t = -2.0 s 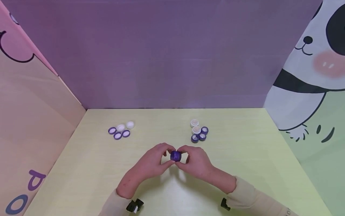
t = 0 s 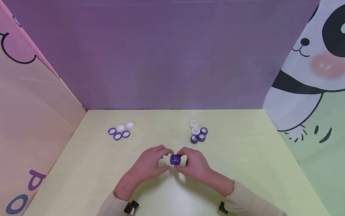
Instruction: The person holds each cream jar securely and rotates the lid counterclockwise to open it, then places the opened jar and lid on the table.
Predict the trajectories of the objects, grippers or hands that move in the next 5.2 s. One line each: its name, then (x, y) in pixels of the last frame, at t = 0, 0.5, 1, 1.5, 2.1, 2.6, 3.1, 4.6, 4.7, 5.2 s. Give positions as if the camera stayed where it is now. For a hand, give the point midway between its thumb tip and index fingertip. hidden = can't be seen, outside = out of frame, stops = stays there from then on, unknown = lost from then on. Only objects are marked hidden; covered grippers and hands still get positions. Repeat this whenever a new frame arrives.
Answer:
purple cream jar lid: (172, 160) (172, 161) (172, 161) (171, 162) (171, 163) (171, 163) (171, 163) (170, 161) (169, 161) (163, 159)
left hand: (167, 159) (168, 160) (168, 161) (167, 161) (166, 162) (166, 162) (167, 163) (168, 161) (166, 160) (159, 161)

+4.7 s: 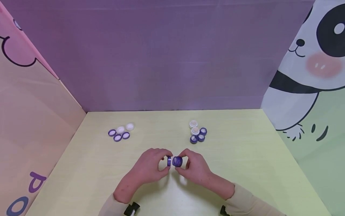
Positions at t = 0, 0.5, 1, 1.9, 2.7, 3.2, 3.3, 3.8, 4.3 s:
purple cream jar lid: (169, 161) (163, 159) (148, 154) (110, 140) stops
purple cream jar: (178, 161) (179, 161) (181, 161) (184, 163) (186, 165) (186, 163) (186, 164) (186, 164) (191, 155)
left hand: (166, 161) (159, 161) (146, 153) (110, 140) (109, 138) (108, 136) stops
right hand: (173, 162) (174, 161) (175, 161) (178, 164) (179, 165) (179, 164) (179, 164) (179, 165) (185, 155)

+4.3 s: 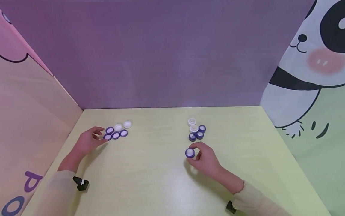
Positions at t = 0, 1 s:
purple cream jar: (190, 153) (208, 135)
left hand: (104, 134) (120, 138)
right hand: (183, 153) (202, 136)

